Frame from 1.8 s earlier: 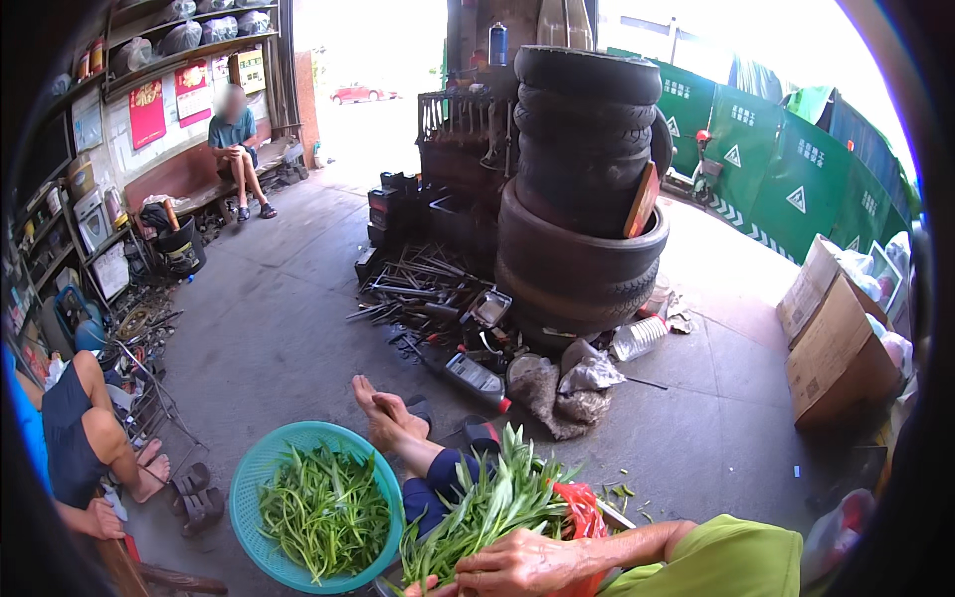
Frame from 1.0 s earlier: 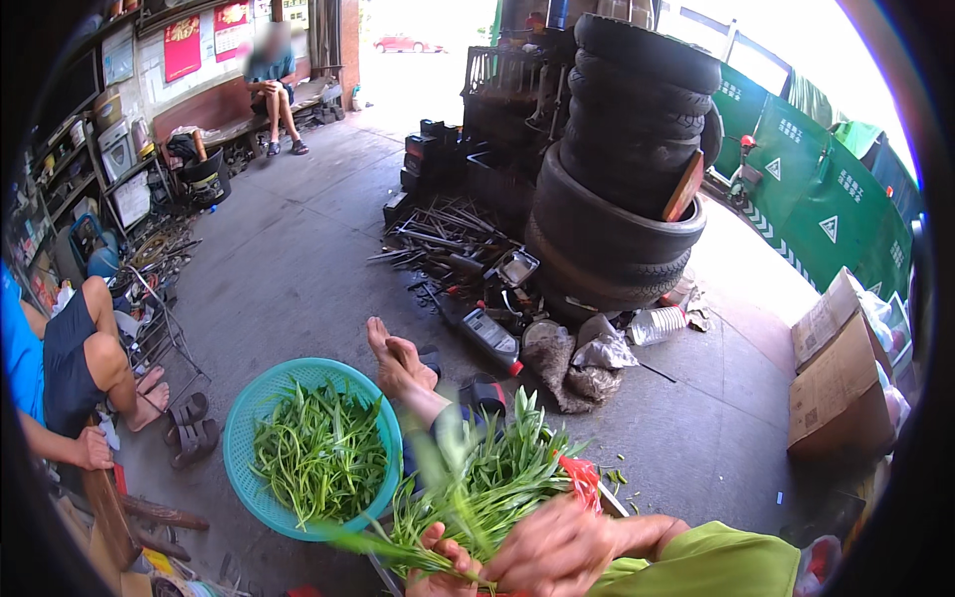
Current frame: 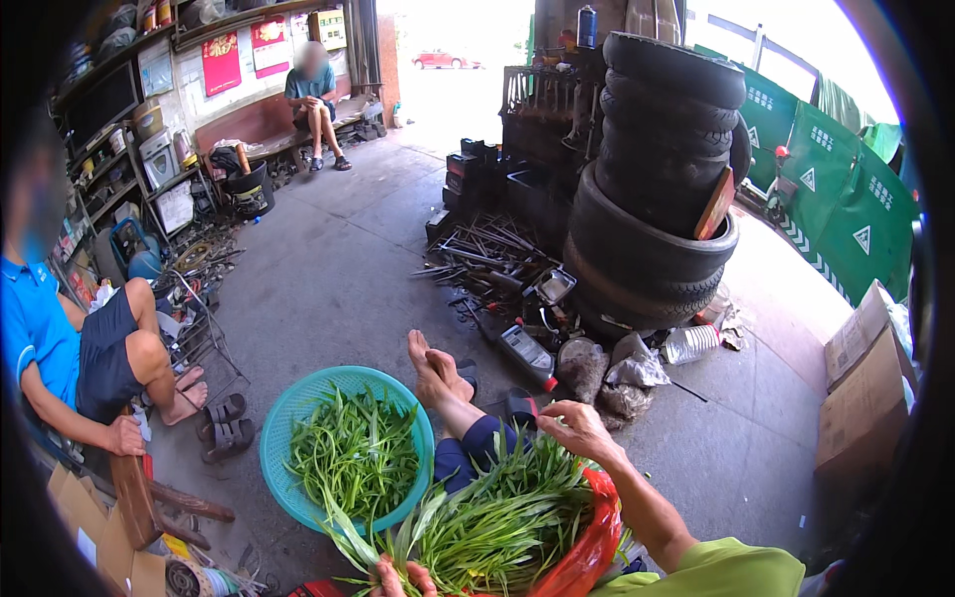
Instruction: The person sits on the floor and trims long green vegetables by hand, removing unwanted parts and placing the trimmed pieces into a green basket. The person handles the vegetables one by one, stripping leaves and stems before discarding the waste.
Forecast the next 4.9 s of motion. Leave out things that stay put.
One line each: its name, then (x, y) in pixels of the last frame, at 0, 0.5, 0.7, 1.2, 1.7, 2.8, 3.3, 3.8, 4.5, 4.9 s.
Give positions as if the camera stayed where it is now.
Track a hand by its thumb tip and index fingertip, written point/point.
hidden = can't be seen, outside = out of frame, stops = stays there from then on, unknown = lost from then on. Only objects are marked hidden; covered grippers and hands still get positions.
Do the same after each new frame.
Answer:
metal tray of greens with red bag: (515, 540) (515, 540) (508, 547) (518, 532) (506, 533) (481, 526) (480, 535) (479, 533) stops
small bunch of leafy green stems: (373, 549) (366, 574) (386, 577) (386, 570) (377, 580) (343, 572) (348, 581) (352, 583) (341, 575) (342, 581)
left hand: (384, 564)/(391, 557) (388, 582)/(362, 585) (401, 579)/(379, 580) (405, 577)/(381, 581) (405, 584)/(382, 590) (367, 574)/(350, 578) (378, 590)/(356, 596) (374, 591)/(355, 595) (363, 580)/(350, 576) (365, 583)/(353, 579)
right hand: (540, 425)/(542, 419) (513, 459)/(514, 449) (517, 454)/(519, 444) (624, 455)/(618, 472) (604, 470)/(599, 487) (574, 460)/(574, 476) (578, 465)/(574, 485) (576, 464)/(575, 479) (574, 456)/(565, 477) (576, 455)/(564, 475)

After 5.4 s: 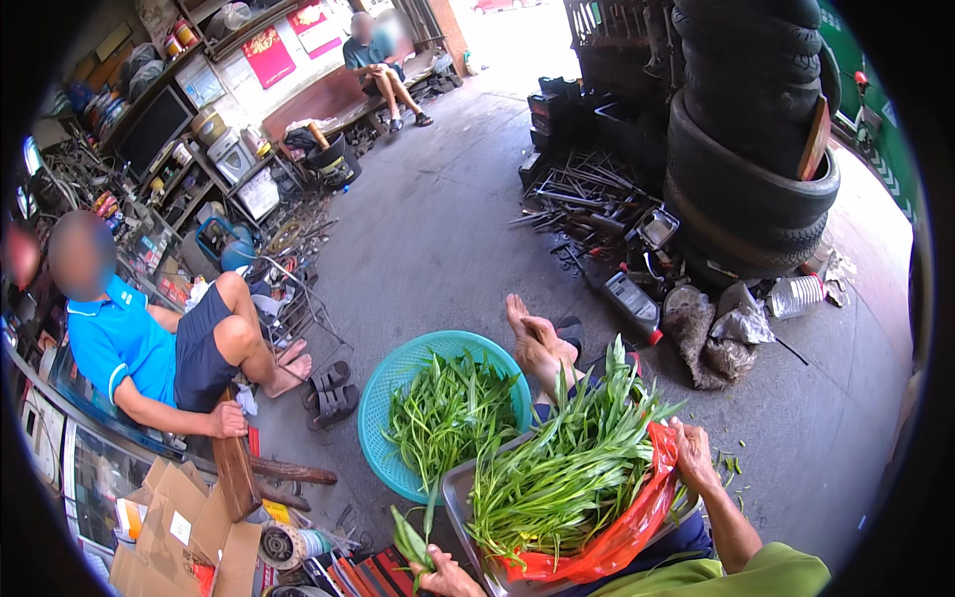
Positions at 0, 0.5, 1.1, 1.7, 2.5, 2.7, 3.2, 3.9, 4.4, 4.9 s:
small bunch of leafy green stems: (413, 543) (399, 539) (431, 550) (489, 557) (486, 526) (493, 508) (480, 521) hidden hidden hidden
left hand: (433, 545)/(425, 547) (420, 544)/(415, 549) (453, 551)/(448, 553) (508, 551)/(512, 542) (427, 554)/(474, 505) (435, 540)/(484, 493) (474, 521)/(475, 487) (464, 486)/(444, 481) (465, 525)/(456, 519) (463, 543)/(454, 532)
right hand: (668, 423)/(666, 440) (489, 179)/(526, 40) (622, 530)/(639, 544) (588, 592)/(595, 569) (549, 543)/(544, 542) (558, 528)/(549, 533) (550, 548)/(552, 537) (588, 551)/(588, 546) (559, 540)/(559, 532) (562, 537)/(562, 530)

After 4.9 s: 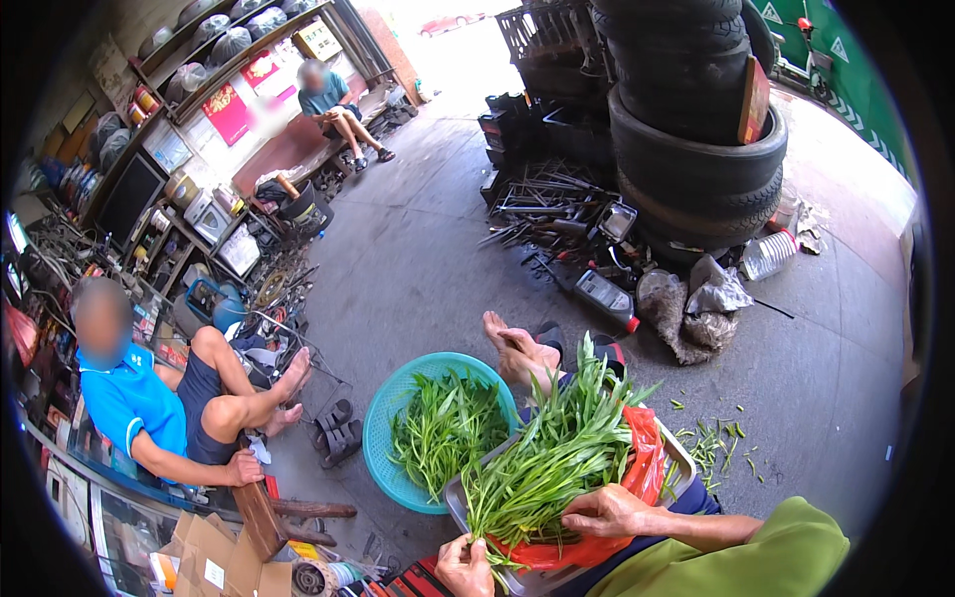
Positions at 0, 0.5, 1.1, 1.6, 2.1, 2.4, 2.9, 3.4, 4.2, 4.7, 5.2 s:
leafy green stalk: (489, 540) (507, 537) (555, 506) (526, 532) (498, 500) (486, 496) (509, 502) (485, 510) (584, 514) (600, 524) (570, 539)
left hand: (478, 543)/(468, 534) (506, 558)/(489, 539) (546, 516)/(539, 504) (516, 564)/(506, 535) (488, 511)/(479, 492) (494, 512)/(482, 495) (519, 519)/(509, 501) (485, 523)/(475, 504) (569, 522)/(570, 516) (586, 525)/(586, 517) (557, 538)/(551, 533)
right hand: (566, 523)/(566, 517) (571, 518)/(570, 514) (574, 528)/(576, 534) (572, 509)/(577, 501) (590, 502)/(588, 492) (577, 516)/(577, 510) (592, 512)/(591, 508) (716, 398)/(710, 409) (606, 494)/(590, 486) (609, 518)/(596, 506) (579, 536)/(562, 521)

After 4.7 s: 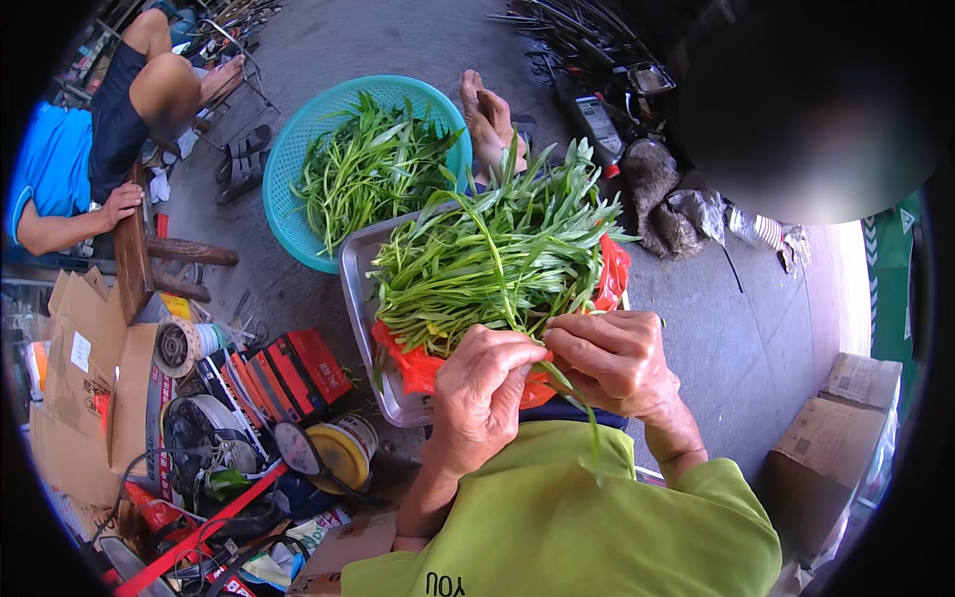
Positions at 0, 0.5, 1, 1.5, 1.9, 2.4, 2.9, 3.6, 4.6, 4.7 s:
leafy green stalk: (549, 366) (506, 372) (290, 299) hidden hidden hidden hidden hidden hidden hidden
long curved green stalk: (489, 246) (489, 246) (489, 246) (489, 246) (481, 281) (364, 293) (362, 301) (339, 285) (476, 332) (480, 329)
left hand: (529, 359)/(539, 348) (484, 362)/(484, 352) (296, 298)/(291, 275) (328, 238)/(322, 228) (486, 311)/(479, 303) (393, 313)/(393, 290) (434, 329)/(430, 301) (374, 311)/(372, 287) (454, 337)/(458, 318) (466, 340)/(466, 318)
right hand: (556, 362)/(555, 338) (517, 372)/(508, 340) (404, 267)/(386, 252) (519, 306)/(533, 288) (516, 343)/(521, 327) (583, 315)/(589, 287) (531, 322)/(532, 303) (664, 283)/(659, 283) (525, 356)/(512, 318) (524, 357)/(512, 320)

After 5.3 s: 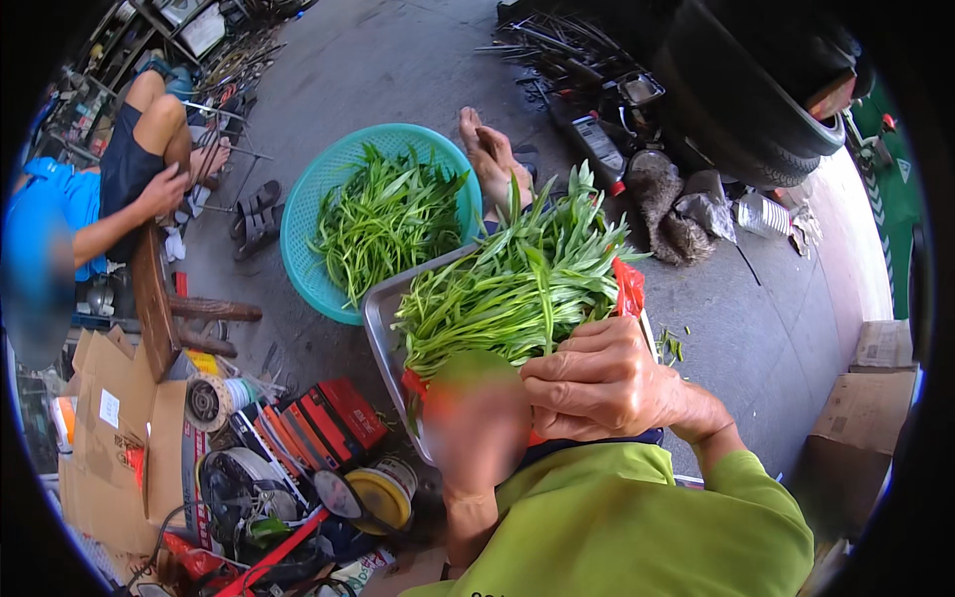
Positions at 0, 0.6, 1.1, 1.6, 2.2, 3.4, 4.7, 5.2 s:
long curved green stalk: (515, 373) (365, 372) (399, 340) (398, 375) (431, 358) (498, 347) (494, 363) (505, 363)
left hand: (501, 407)/(503, 395) (332, 377)/(330, 353) (347, 387)/(378, 343) (425, 396)/(431, 373) (443, 385)/(443, 373) (527, 379)/(505, 354) (503, 385)/(488, 367) (510, 383)/(491, 372)
right hand: (539, 415)/(524, 387) (415, 297)/(390, 271) (439, 371)/(445, 360) (464, 405)/(459, 381) (654, 299)/(650, 305) (634, 293)/(662, 248) (696, 293)/(698, 286) (697, 292)/(699, 321)

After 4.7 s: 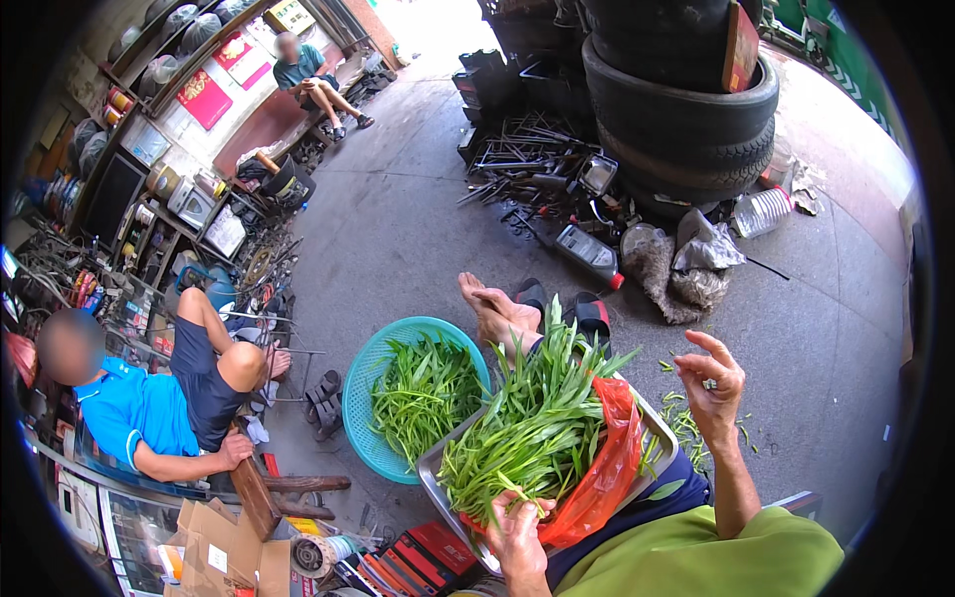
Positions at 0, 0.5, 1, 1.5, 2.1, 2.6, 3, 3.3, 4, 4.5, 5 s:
long curved green stalk: (518, 491) (522, 490) (505, 488) (451, 469) (433, 481) (486, 470) (509, 467) (493, 481) hidden hidden hidden
left hand: (533, 505)/(519, 494) (534, 502)/(518, 497) (515, 492)/(507, 485) (459, 489)/(445, 467) (441, 495)/(429, 473) (495, 486)/(489, 468) (527, 484)/(513, 465) (495, 490)/(483, 473) (387, 498)/(397, 498) (455, 472)/(471, 471) (474, 464)/(490, 462)
right hand: (686, 367)/(682, 362) (687, 364)/(699, 388) (685, 359)/(687, 356) (692, 361)/(696, 364) (682, 361)/(681, 366) (576, 461)/(573, 436) (542, 475)/(544, 466) (545, 513)/(541, 504) (689, 419)/(700, 409) (658, 418)/(661, 417) (661, 427)/(662, 422)

